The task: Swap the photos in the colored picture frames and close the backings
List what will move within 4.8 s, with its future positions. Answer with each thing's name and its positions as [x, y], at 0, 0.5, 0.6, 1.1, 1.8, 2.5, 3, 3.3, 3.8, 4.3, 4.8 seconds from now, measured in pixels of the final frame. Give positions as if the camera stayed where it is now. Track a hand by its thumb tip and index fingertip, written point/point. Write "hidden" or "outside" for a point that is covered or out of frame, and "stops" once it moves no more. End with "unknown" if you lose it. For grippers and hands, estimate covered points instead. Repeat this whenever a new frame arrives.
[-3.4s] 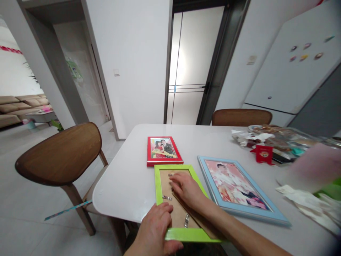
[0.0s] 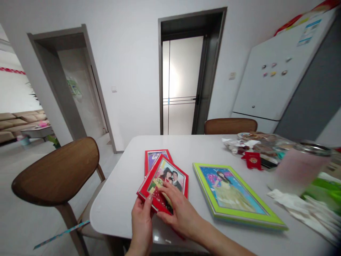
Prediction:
larger red picture frame: [166, 185] [178, 211] [176, 213] [172, 218] [174, 206] [175, 215] [174, 217] [174, 216] [174, 218] [176, 213] [174, 216]
larger brown backing board: hidden [184, 212] [181, 214] [173, 219] [171, 204] [167, 213] [168, 212] [172, 211] [169, 208] [127, 211] [128, 212]
photo of couple in red dress and dark suit: [167, 184] hidden hidden hidden hidden hidden hidden hidden hidden [174, 214] [174, 214]
right hand: [161, 213]/[158, 192] [198, 195]/[188, 183] [194, 205]/[186, 188] [194, 213]/[185, 202] [163, 209]/[158, 209] [171, 190]/[168, 190] [183, 237]/[172, 231] [178, 235]/[172, 224] [183, 220]/[176, 203] [194, 212]/[189, 199] [197, 212]/[190, 188]

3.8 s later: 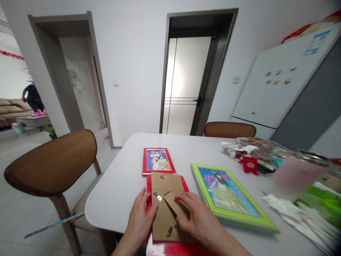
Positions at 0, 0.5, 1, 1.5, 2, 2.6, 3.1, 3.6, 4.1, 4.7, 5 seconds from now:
larger red picture frame: [170, 215] [172, 210] [170, 213] [177, 209] [176, 208] stops
larger brown backing board: [170, 206] [125, 206] [126, 207] [117, 203] stops
photo of couple in red dress and dark suit: hidden [171, 211] [171, 211] [176, 204] [141, 203] [144, 206] [145, 202] [171, 201] [176, 208] [172, 206] [172, 206]
left hand: [155, 203]/[153, 194] [116, 195]/[116, 197] [119, 196]/[116, 186] [191, 238]/[187, 203] [127, 213]/[123, 194] [128, 222]/[128, 208] [139, 230]/[150, 204] [156, 206]/[153, 190] [162, 233]/[165, 208] [168, 240]/[168, 216] [169, 242]/[168, 216]
right hand: [179, 218]/[173, 200] [190, 211]/[186, 197] [193, 210]/[188, 187] [191, 198]/[192, 177] [195, 206]/[187, 194] [186, 206]/[180, 192] [152, 194]/[148, 191] [184, 191]/[179, 182] [183, 191]/[182, 180] [178, 192]/[180, 175] [177, 206]/[174, 199]

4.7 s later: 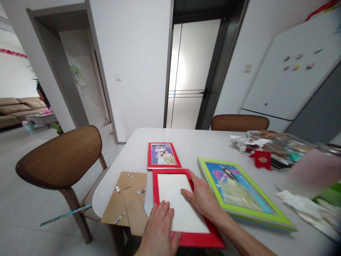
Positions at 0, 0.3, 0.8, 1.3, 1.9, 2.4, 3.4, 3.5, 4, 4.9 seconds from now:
larger brown backing board: [127, 199] [127, 199] [128, 198] [169, 201] [180, 200] [181, 201] [178, 200] [179, 200] stops
left hand: [175, 235]/[175, 211] [176, 237]/[174, 211] [114, 222]/[117, 200] [160, 230]/[158, 206] [175, 234]/[172, 212] [183, 255]/[174, 212] [175, 249]/[171, 219] [175, 251]/[172, 223] stops
right hand: [185, 188]/[186, 170] [184, 201]/[181, 195] [127, 229]/[131, 205] [193, 227]/[177, 200] [200, 227]/[188, 207] [195, 196]/[189, 195] [190, 251]/[176, 227] [187, 238]/[173, 218] [167, 198]/[158, 195] [170, 171]/[170, 175]

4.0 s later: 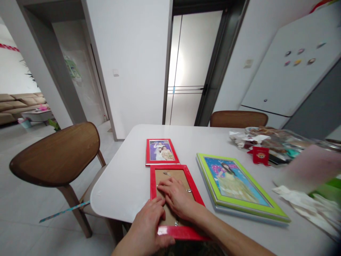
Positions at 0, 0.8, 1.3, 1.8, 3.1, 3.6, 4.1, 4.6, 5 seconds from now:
larger red picture frame: [176, 197] [178, 198] [180, 188] [222, 162] [236, 174] stops
smaller red picture frame: [161, 151] [161, 151] [161, 151] [161, 151] [164, 150] [175, 198] [166, 180] [170, 187] [170, 190]
larger brown backing board: [176, 197] [178, 198] [181, 187] hidden hidden hidden hidden hidden hidden
smaller brown backing board: hidden hidden hidden hidden hidden hidden [167, 180] [170, 187] [169, 189]
photo of couple in red dress and dark suit: hidden hidden hidden [226, 161] [236, 173] stops
purple wedding photo with cream back: [161, 151] [161, 151] [161, 151] [161, 151] [164, 150] [174, 197] hidden hidden hidden
right hand: [165, 194]/[156, 192] [168, 168]/[169, 171] [208, 192]/[198, 187] [255, 176]/[251, 159] [217, 179]/[207, 167] [194, 181]/[190, 170] [169, 216]/[164, 189] [172, 224]/[164, 210] [176, 207]/[169, 207]

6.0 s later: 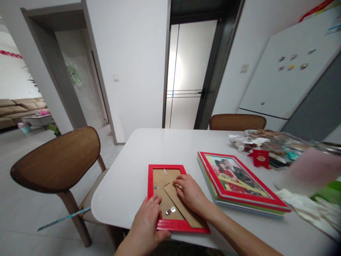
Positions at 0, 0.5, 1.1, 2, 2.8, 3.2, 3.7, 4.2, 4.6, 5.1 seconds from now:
smaller red picture frame: [173, 196] [172, 195] [173, 196] [175, 195] [180, 194] [181, 195] [182, 197] stops
smaller brown backing board: [173, 196] [171, 195] [171, 194] [135, 194] [126, 197] stops
purple wedding photo with cream back: hidden hidden hidden [174, 194] [177, 191] [155, 186] [152, 195] [153, 195] [150, 190] [175, 186]
left hand: [166, 236]/[164, 219] [166, 237]/[164, 219] [166, 236]/[164, 220] [125, 192]/[120, 182] [176, 209]/[167, 182] [149, 192]/[149, 178] [135, 207]/[135, 196] [150, 223]/[154, 203] [147, 208]/[156, 193] [160, 194]/[156, 182]
right hand: [177, 186]/[172, 186] [160, 179]/[160, 182] [173, 198]/[172, 190] [189, 191]/[187, 180] [191, 185]/[196, 169] [198, 191]/[195, 176] [199, 196]/[193, 186] [193, 196]/[188, 183] [183, 200]/[177, 186] [188, 181]/[182, 173]

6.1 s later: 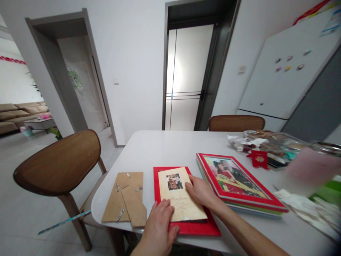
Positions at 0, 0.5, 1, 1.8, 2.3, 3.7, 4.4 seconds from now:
smaller brown backing board: [126, 197] [127, 198] [129, 199] [179, 194] [175, 193] stops
left hand: [174, 227]/[175, 208] [126, 233]/[128, 201] [122, 221]/[121, 202] [173, 221]/[171, 205] [176, 235]/[171, 217] [172, 235]/[169, 217] [171, 235]/[169, 217]
right hand: [187, 182]/[184, 180] [172, 191]/[170, 183] [143, 219]/[139, 195] [194, 217]/[187, 201] [192, 202]/[185, 195] [170, 194]/[163, 192] [168, 174]/[167, 175]

